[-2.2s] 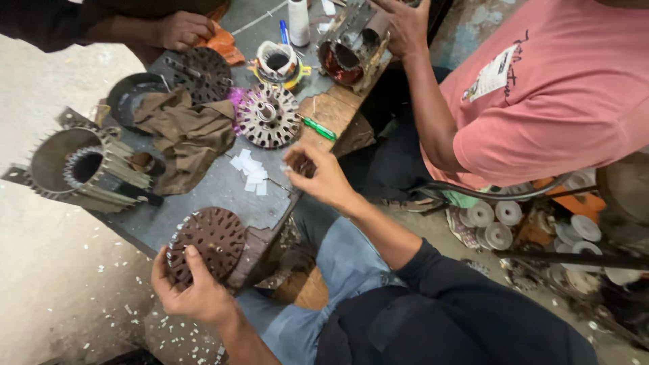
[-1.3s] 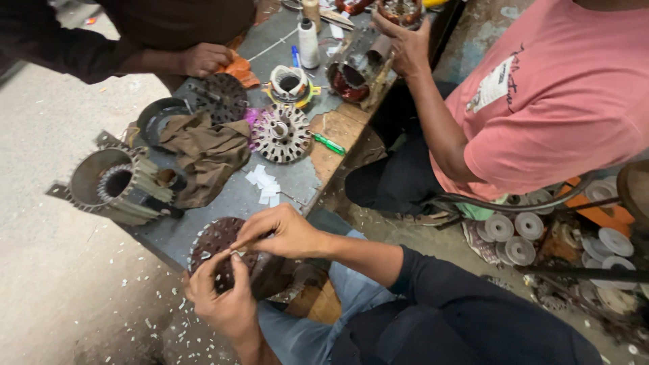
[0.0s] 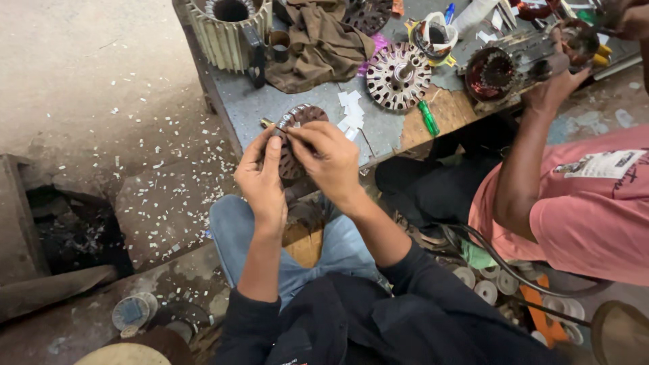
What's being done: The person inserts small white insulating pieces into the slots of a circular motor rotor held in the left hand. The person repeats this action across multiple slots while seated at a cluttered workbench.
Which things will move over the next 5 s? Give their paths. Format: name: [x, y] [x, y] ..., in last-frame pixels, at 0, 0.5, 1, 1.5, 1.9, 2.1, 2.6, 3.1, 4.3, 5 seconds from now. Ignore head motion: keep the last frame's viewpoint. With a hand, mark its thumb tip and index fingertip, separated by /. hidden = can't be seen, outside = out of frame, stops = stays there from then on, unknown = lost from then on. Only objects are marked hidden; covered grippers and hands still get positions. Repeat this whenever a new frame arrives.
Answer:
rusty brown slotted rotor with shaft: [298, 140] [294, 139] [294, 138] [290, 149] [289, 146] [290, 147] [288, 149] [290, 146] [312, 133] [314, 135]
small white insulating piece: [290, 128] [293, 127] [295, 123] [292, 129] [293, 128] [294, 129] [293, 128] [293, 127] [319, 118] [322, 119]
small white insulating piece: hidden hidden hidden hidden hidden hidden hidden [365, 109] [329, 145] [323, 159]
left hand: [274, 142]/[273, 128] [273, 141]/[271, 126] [279, 140]/[270, 123] [283, 134]/[271, 121] [285, 136]/[270, 119] [287, 135]/[270, 119] [289, 139]/[268, 120] [292, 137]/[266, 118] [326, 151]/[321, 143] [318, 160]/[314, 157]
right hand: [294, 140]/[295, 128] [293, 139]/[296, 129] [299, 136]/[301, 126] [356, 109]/[346, 90] [355, 121]/[350, 109] [359, 122]/[352, 108] [362, 122]/[362, 105] [369, 113]/[370, 106] [331, 155]/[330, 141] [331, 159]/[326, 148]

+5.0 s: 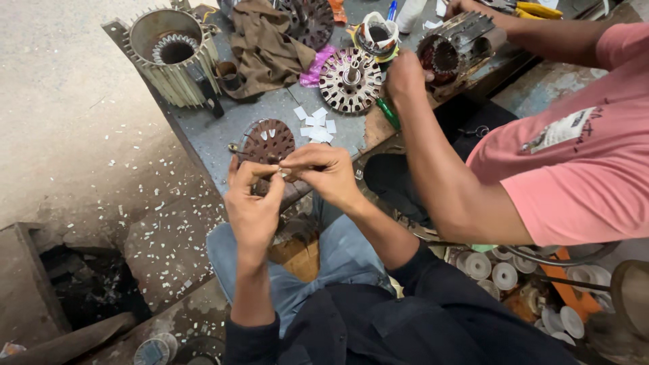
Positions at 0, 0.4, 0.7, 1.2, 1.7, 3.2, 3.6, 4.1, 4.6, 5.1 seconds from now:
rusty brown slotted rotor with shaft: [268, 150] [264, 148] [262, 154] [262, 158] [264, 158] [260, 156] [256, 143] [258, 143] [257, 148] [255, 149]
small white insulating piece: [282, 171] [281, 164] [272, 141] [257, 145] [260, 146] [247, 148] [253, 131] [251, 136] [247, 145] [247, 146]
left hand: [277, 174]/[273, 171] [259, 167]/[251, 163] [242, 157]/[234, 137] [240, 169]/[239, 146] [238, 171]/[239, 148] [251, 161]/[232, 152] [252, 147]/[233, 138] [256, 144]/[236, 134] [253, 146]/[229, 134] [253, 147]/[229, 136]
right hand: [291, 169]/[281, 160] [289, 170]/[286, 154] [277, 145]/[277, 134] [260, 144]/[261, 134] [268, 154]/[269, 137] [259, 150]/[255, 142] [262, 141]/[264, 130] [266, 145]/[264, 134] [323, 131]/[317, 115] [321, 124]/[318, 111]

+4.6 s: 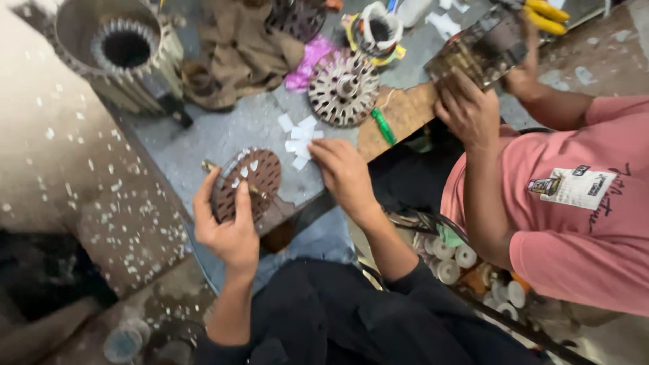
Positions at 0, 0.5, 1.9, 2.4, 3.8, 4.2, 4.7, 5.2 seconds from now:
rusty brown slotted rotor with shaft: [246, 187] [244, 187] [254, 172] [252, 175] [246, 175] stops
small white insulating piece: [235, 182] [235, 183] [244, 166] [246, 170] [246, 162] stops
small white insulating piece: hidden [314, 142] [261, 199] [254, 206] [235, 179] stops
left hand: [242, 184]/[215, 172] [241, 185]/[215, 173] [259, 203]/[251, 194] [251, 204]/[242, 193] [233, 190]/[223, 172] stops
right hand: [316, 160]/[311, 144] [315, 154]/[312, 139] [278, 195]/[267, 189] [275, 210]/[264, 199] [243, 179]/[240, 170] [246, 187]/[243, 177] [246, 186]/[238, 177] [244, 179]/[242, 171]

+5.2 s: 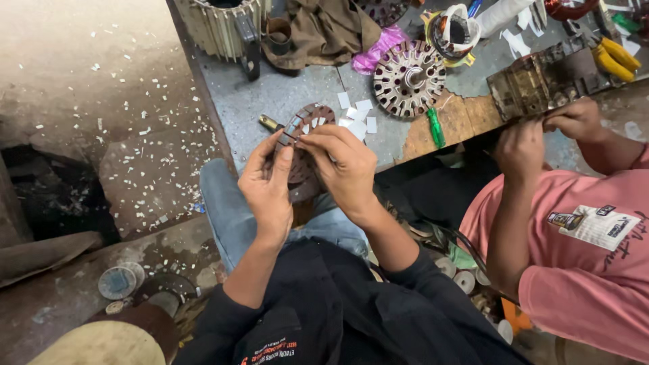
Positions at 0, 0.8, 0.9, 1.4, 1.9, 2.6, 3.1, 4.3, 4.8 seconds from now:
rusty brown slotted rotor with shaft: [305, 140] [307, 145] [308, 149] [311, 148] [308, 142] [312, 146] [310, 146] [322, 140] [322, 143]
small white insulating piece: [306, 129] [309, 131] [311, 134] [319, 134] [317, 130] hidden hidden hidden hidden
small white insulating piece: hidden hidden hidden [379, 118] [382, 133] [398, 166] [385, 163] [335, 190] [317, 150]
left hand: [287, 149]/[279, 133] [290, 151]/[278, 131] [289, 151]/[279, 130] [307, 146]/[284, 126] [308, 140]/[279, 124] [309, 144]/[275, 129] [305, 139]/[277, 126] [328, 189]/[325, 185] [293, 147]/[291, 127]
right hand: [305, 144]/[308, 135] [329, 151]/[323, 139] [377, 135]/[374, 124] [381, 138]/[379, 117] [380, 158]/[384, 134] [403, 167]/[405, 162] [383, 166]/[386, 156] [345, 203]/[343, 184] [323, 154]/[327, 144]

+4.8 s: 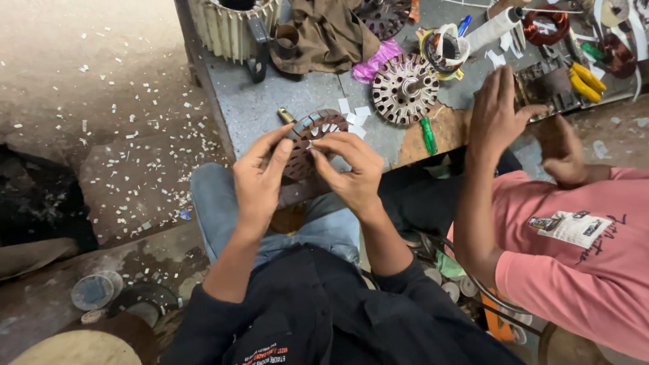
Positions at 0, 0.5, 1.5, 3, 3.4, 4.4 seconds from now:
rusty brown slotted rotor with shaft: [314, 142] [320, 141] [311, 143] [331, 156] [313, 170] [312, 152]
small white insulating piece: [310, 146] [312, 132] [309, 133] hidden hidden hidden
small white insulating piece: hidden hidden hidden [402, 148] [356, 183] [305, 157]
left hand: [287, 141]/[285, 123] [297, 139]/[301, 126] [301, 133]/[295, 116] [334, 153]/[315, 132] [348, 194]/[341, 182] [286, 153]/[287, 139]
right hand: [315, 151]/[320, 140] [315, 140]/[321, 131] [397, 122]/[394, 108] [406, 154]/[406, 143] [364, 184]/[368, 170] [310, 162]/[313, 150]

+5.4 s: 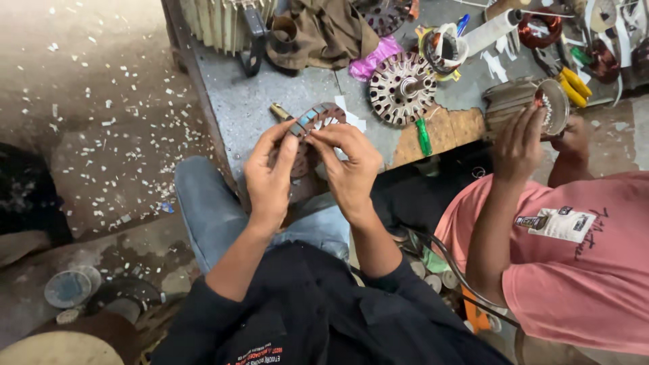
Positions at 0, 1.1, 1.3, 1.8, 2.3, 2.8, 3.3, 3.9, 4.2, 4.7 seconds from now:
small white insulating piece: hidden [358, 135] [360, 135] [368, 144] [330, 169] [314, 188] [296, 144] [304, 138] [303, 134] [302, 125]
left hand: [295, 140]/[294, 123] [305, 129]/[290, 111] [307, 130]/[292, 112] [319, 157]/[315, 144] [323, 177]/[322, 166] [306, 184]/[304, 180] [282, 139]/[283, 124] [283, 137]/[289, 125] [288, 136]/[290, 122] [286, 130]/[285, 113]
right hand: [313, 138]/[319, 130] [361, 136]/[360, 117] [363, 135]/[362, 115] [369, 154]/[373, 138] [337, 179]/[338, 166] [321, 195]/[322, 179] [305, 148]/[309, 138] [310, 143]/[317, 134] [308, 138]/[313, 130] [313, 140]/[316, 126]

